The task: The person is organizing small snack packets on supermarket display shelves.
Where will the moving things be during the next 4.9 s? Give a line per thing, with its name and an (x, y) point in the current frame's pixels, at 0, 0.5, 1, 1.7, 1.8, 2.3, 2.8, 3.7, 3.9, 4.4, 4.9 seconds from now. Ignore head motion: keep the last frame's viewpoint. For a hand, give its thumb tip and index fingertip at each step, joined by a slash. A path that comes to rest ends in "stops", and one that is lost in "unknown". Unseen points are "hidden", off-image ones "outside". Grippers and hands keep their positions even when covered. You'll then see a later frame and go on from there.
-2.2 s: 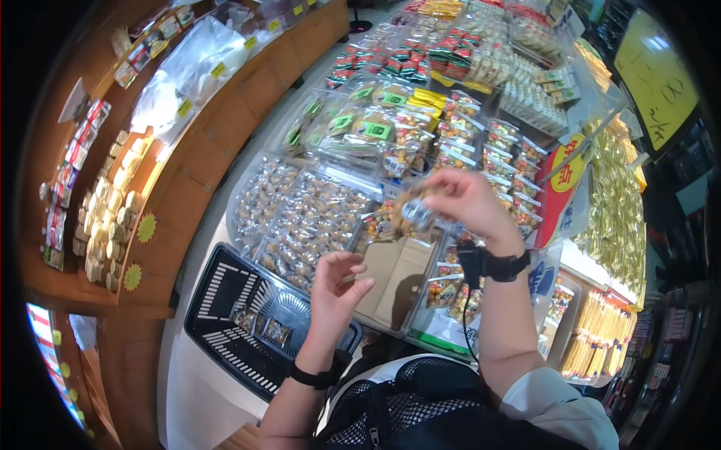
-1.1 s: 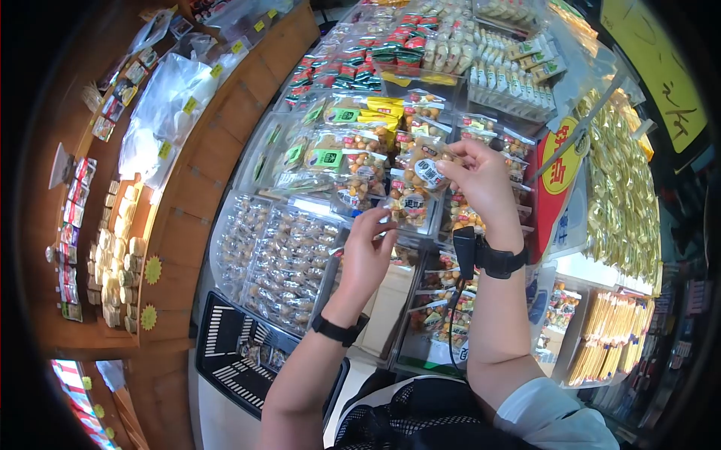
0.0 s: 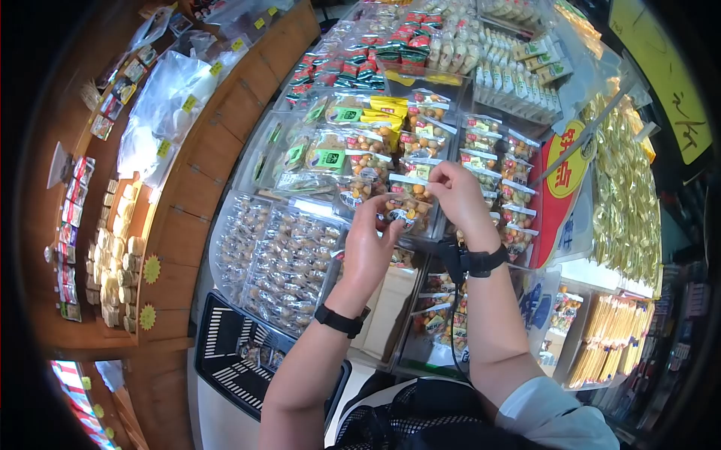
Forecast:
clear packet of multicolored snack balls: (412, 191) (455, 151) (409, 198) (356, 270) (353, 275) (349, 299) (357, 271) (354, 266) (357, 261) (354, 268) (351, 267)
multicolored snack packet with yellow label: hidden hidden hidden hidden hidden (237, 354) (257, 341) (262, 325) (246, 333) (313, 350) (348, 291)
left hand: (399, 225)/(384, 200) (401, 209)/(389, 193) (364, 273)/(354, 251) (263, 392)/(260, 387) (268, 391)/(264, 386) (253, 351)/(241, 356) (262, 342)/(258, 345) (257, 328)/(260, 326) (244, 336)/(244, 337) (316, 349)/(311, 336) (335, 300)/(330, 277)
right hand: (432, 189)/(437, 182) (494, 138)/(495, 136) (447, 169)/(449, 168) (366, 264)/(371, 252) (364, 267)/(373, 250) (346, 306)/(355, 301) (357, 279)/(368, 264) (348, 283)/(363, 270) (350, 281)/(367, 271) (351, 287)/(362, 268) (360, 301)/(368, 288)

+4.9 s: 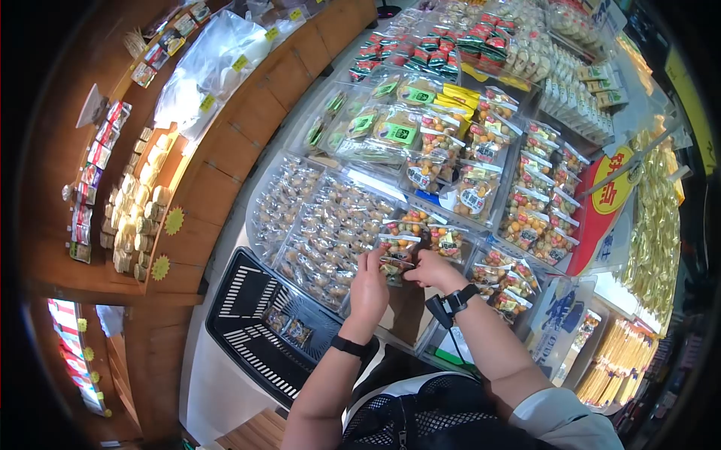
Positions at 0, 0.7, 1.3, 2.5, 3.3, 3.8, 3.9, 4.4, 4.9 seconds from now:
clear packet of multicolored snack balls: (297, 332) (289, 326) (305, 320) (284, 307) (258, 308) (391, 294) (394, 285) (377, 294) (379, 295)
clear packet of brown snacks: (276, 321) (276, 321) (276, 321) (282, 307) (259, 310) (393, 323) (395, 313) (392, 323) (396, 331)
left hand: (380, 275)/(381, 250) (294, 324)/(280, 330) (307, 322)/(304, 320) (284, 305)/(282, 304) (255, 315)/(255, 310) (385, 335)/(384, 316) (382, 323)/(384, 306) (385, 335)/(382, 318) (390, 342)/(385, 324)
right hand: (401, 280)/(410, 269) (383, 280)/(399, 257) (389, 278)/(403, 257) (385, 280)/(406, 252) (384, 280)/(409, 254) (395, 273)/(411, 263) (404, 270)/(412, 263) (392, 301)/(393, 304) (445, 239)/(456, 238)

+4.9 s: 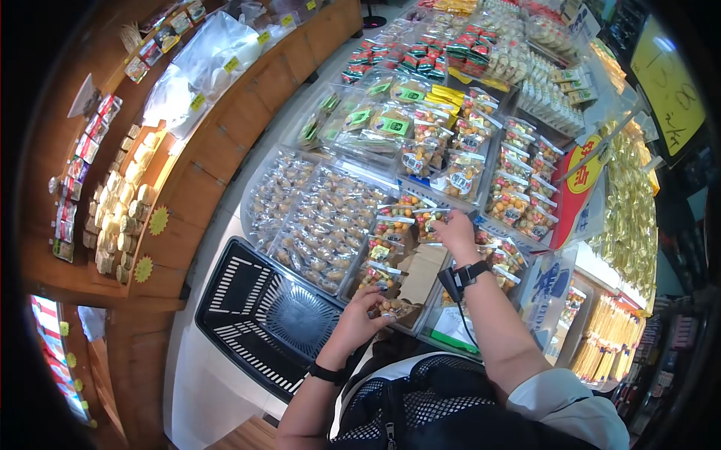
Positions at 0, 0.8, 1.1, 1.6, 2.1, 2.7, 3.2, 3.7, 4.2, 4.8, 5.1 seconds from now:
clear packet of brown snacks: (395, 308) (407, 292) (400, 296) (401, 296) (400, 294) (400, 294) (398, 292) (394, 292) (395, 291) (380, 291) (354, 298)
clear packet of brown snacks: (461, 180) (461, 180) (462, 178) (477, 158) (463, 172) (454, 180) stops
multicolored snack packet with yellow label: hidden hidden hidden hidden hidden (467, 159) (441, 213) (420, 239) (426, 249) stops
clear packet of multicolored snack balls: hidden hidden hidden hidden hidden (417, 159) (417, 159) (417, 159) (417, 161) (450, 126) (413, 253)
left hand: (391, 318)/(385, 302) (407, 303)/(400, 290) (402, 308)/(394, 296) (402, 307)/(397, 293) (402, 306)/(396, 291) (402, 304)/(396, 290) (399, 303)/(395, 287) (397, 305)/(392, 288) (397, 303)/(392, 288) (384, 302)/(379, 285) (354, 308)/(347, 289)
right hand: (435, 223)/(445, 223) (445, 221)/(453, 216) (472, 169)/(478, 170) (494, 156)/(498, 154) (469, 158)/(473, 160) (469, 160)/(477, 157) (454, 195)/(460, 200) (431, 228)/(437, 222) (422, 154)/(434, 143) (471, 125)/(470, 122) (426, 248)/(425, 245)

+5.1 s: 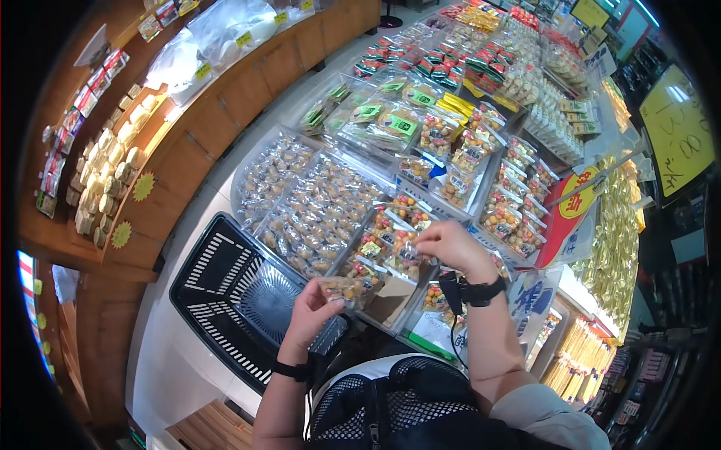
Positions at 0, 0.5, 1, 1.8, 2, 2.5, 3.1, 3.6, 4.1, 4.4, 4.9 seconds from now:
clear packet of brown snacks: (342, 290) (405, 295) (408, 281) (403, 284) (404, 287) (391, 296) (390, 291) (377, 291) (367, 275) (388, 253) (436, 161)
multicolored snack packet with yellow label: (416, 251) (416, 251) (413, 233) (409, 237) (417, 236) stops
clear packet of multicolored snack balls: hidden (436, 136) (436, 136) (436, 136) (436, 136) (437, 138) (409, 265) (389, 263) (394, 275) stops
left hand: (341, 300)/(336, 280) (408, 310)/(402, 292) (415, 296)/(405, 280) (408, 297)/(400, 280) (408, 301)/(400, 284) (394, 308)/(390, 291) (387, 306)/(384, 287) (371, 305)/(370, 286) (370, 291)/(367, 275) (384, 266)/(381, 245) (431, 170)/(423, 152)
right hand: (420, 249)/(418, 246) (432, 248)/(437, 244) (426, 223)/(424, 223) (407, 237)/(410, 232) (420, 186)/(422, 185) (445, 128)/(452, 127) (427, 242)/(431, 247) (402, 261)/(403, 260) (459, 184)/(463, 185) (430, 171)/(432, 163) (450, 140)/(456, 136)

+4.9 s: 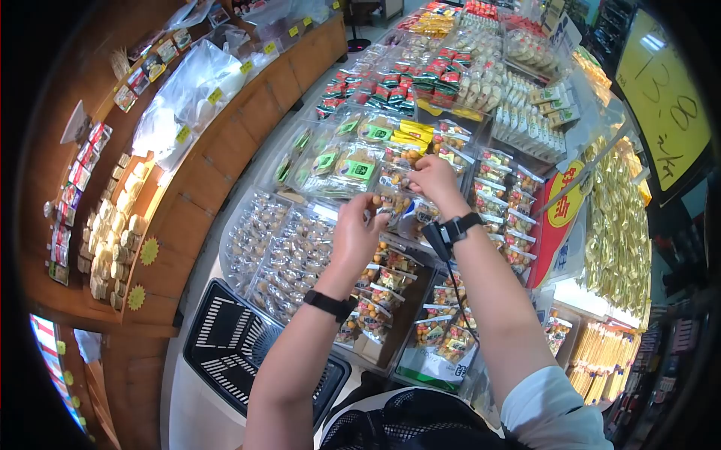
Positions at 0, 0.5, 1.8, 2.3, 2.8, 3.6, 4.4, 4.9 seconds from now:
clear packet of brown snacks: hidden hidden (425, 203) (433, 208) (399, 199) hidden hidden hidden
clear packet of multicolored snack balls: hidden hidden hidden (406, 162) (406, 162) (422, 128) hidden hidden
left hand: (386, 217)/(375, 201) (404, 224)/(415, 207) (406, 242)/(400, 219) (403, 251)/(396, 231) (401, 253)/(403, 227) (411, 227)/(399, 213) (394, 220)/(392, 192) (391, 217)/(388, 190)
right hand: (409, 174)/(415, 168) (436, 216)/(439, 196) (438, 199)/(443, 193) (453, 199)/(451, 197) (406, 207)/(413, 207) (438, 122)/(441, 126) (422, 170)/(420, 170) (409, 159)/(414, 155)

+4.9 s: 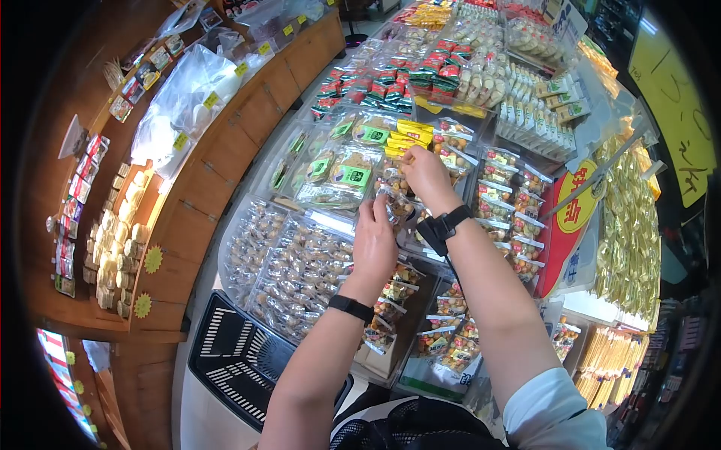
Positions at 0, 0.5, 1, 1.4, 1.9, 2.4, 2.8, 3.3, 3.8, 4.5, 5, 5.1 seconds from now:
left hand: (389, 228)/(384, 200) (403, 233)/(409, 212) (388, 228)/(382, 203) (386, 230)/(384, 207) (384, 243)/(385, 219) (302, 321)/(299, 307) (312, 409)/(298, 398) (338, 425)/(328, 404) stops
right hand: (407, 164)/(412, 158) (400, 181)/(407, 177) (421, 182)/(426, 175) (397, 193)/(399, 193) (445, 224)/(454, 196) (450, 211)/(448, 212) (446, 199)/(452, 192) (426, 295)/(427, 288) outside outside outside outside

